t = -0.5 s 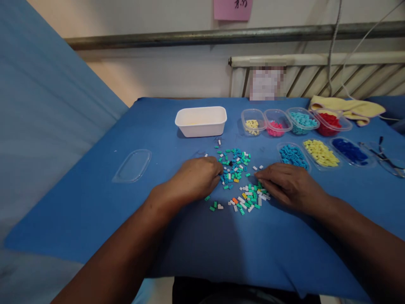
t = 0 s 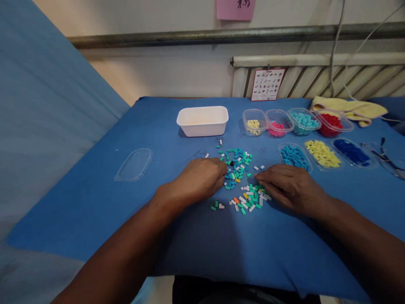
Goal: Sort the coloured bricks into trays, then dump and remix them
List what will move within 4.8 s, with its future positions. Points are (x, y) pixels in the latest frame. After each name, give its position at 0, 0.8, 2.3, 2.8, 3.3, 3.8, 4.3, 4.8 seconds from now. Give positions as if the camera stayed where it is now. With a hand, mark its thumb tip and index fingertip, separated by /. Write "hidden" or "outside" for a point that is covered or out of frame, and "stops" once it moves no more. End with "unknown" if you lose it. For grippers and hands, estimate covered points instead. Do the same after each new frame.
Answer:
left hand: (223, 178)/(221, 180) (259, 176)/(253, 172) (261, 182)/(260, 165) (254, 168)/(252, 156) (240, 154)/(238, 146) (234, 150)/(232, 143) (221, 145)/(224, 141) (223, 148)/(227, 145)
right hand: (263, 184)/(254, 181) (259, 178)/(257, 174) (253, 187)/(248, 186) (293, 149)/(288, 146) (295, 142)/(290, 138) (286, 143)/(281, 139) (293, 149)/(290, 144) (298, 153)/(292, 151)

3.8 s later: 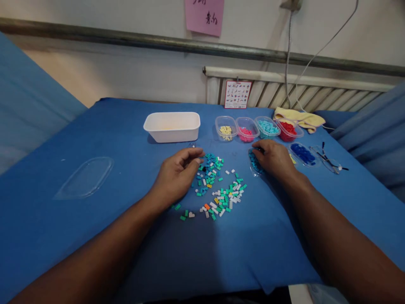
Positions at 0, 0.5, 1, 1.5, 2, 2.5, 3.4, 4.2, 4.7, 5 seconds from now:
left hand: (204, 159)/(204, 152) (191, 154)/(196, 150) (193, 157)/(199, 154) (193, 158)/(198, 155) (193, 159)/(199, 156) (200, 180)/(205, 182) (192, 192)/(197, 191) (221, 187)/(218, 189) (225, 183)/(227, 178) (212, 166)/(213, 165)
right hand: (254, 150)/(251, 147) (260, 155)/(257, 151) (264, 159)/(260, 157) (261, 161)/(259, 157) (259, 163)/(252, 161) (247, 178)/(240, 176) (236, 198)/(231, 199) (226, 200)/(222, 191) (247, 165)/(246, 164) (266, 149)/(265, 149)

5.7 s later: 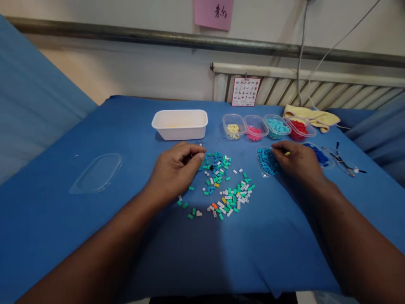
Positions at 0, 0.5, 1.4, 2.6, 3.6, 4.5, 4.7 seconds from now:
left hand: (204, 156)/(206, 154) (211, 197)/(217, 193) (223, 199)/(225, 198) (228, 177)/(226, 176) (194, 155)/(197, 153) (199, 176)/(201, 178) (202, 177)/(202, 179)
right hand: (273, 151)/(271, 147) (254, 174)/(248, 172) (233, 204)/(228, 196) (267, 155)/(266, 154) (272, 153)/(269, 149) (241, 191)/(237, 190) (240, 194)/(236, 193)

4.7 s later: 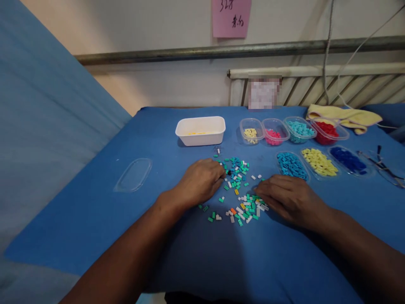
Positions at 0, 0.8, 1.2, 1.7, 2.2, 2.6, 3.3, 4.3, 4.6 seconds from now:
left hand: (222, 179)/(222, 181) (256, 199)/(254, 193) (213, 173)/(214, 177) (222, 186)/(226, 187) (251, 190)/(245, 182) (247, 191)/(247, 186) (210, 169)/(218, 165) (229, 179)/(234, 176) (230, 179)/(236, 176)
right hand: (260, 198)/(256, 197) (256, 203)/(253, 199) (259, 205)/(250, 206) (254, 206)/(247, 206) (251, 195)/(250, 193) (251, 195)/(248, 192) (298, 163)/(291, 158) (249, 203)/(238, 189) (256, 189)/(247, 185)

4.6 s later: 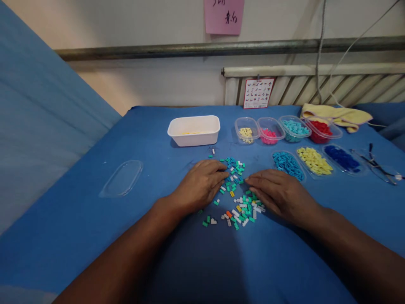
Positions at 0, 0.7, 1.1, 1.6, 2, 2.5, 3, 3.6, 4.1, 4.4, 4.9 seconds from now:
left hand: (225, 182)/(231, 177) (225, 187)/(230, 184) (224, 188)/(229, 187) (237, 190)/(239, 187) (247, 189)/(241, 183) (246, 190)/(241, 181) (223, 170)/(227, 169) (233, 185)/(244, 182) (233, 177)/(235, 180) (249, 183)/(244, 182) (254, 190)/(245, 180)
right hand: (252, 191)/(243, 187) (243, 185)/(241, 186) (243, 187)/(244, 189) (245, 192)/(241, 191) (245, 192)/(239, 192) (247, 191)/(240, 190) (291, 165)/(285, 165) (280, 168)/(273, 166) (264, 185)/(257, 184) (247, 195)/(243, 179) (250, 186)/(247, 184)

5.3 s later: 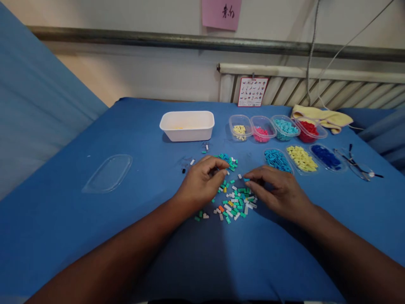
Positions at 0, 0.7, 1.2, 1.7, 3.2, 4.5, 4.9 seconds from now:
left hand: (227, 172)/(230, 170) (214, 162)/(218, 161) (222, 167)/(228, 165) (213, 169)/(222, 170) (242, 182)/(239, 173) (215, 160)/(222, 152) (220, 166)/(227, 166)
right hand: (247, 186)/(242, 182) (255, 189)/(247, 187) (290, 156)/(285, 151) (294, 153)/(289, 149) (240, 187)/(236, 183) (281, 156)/(277, 153) (255, 178)/(252, 177)

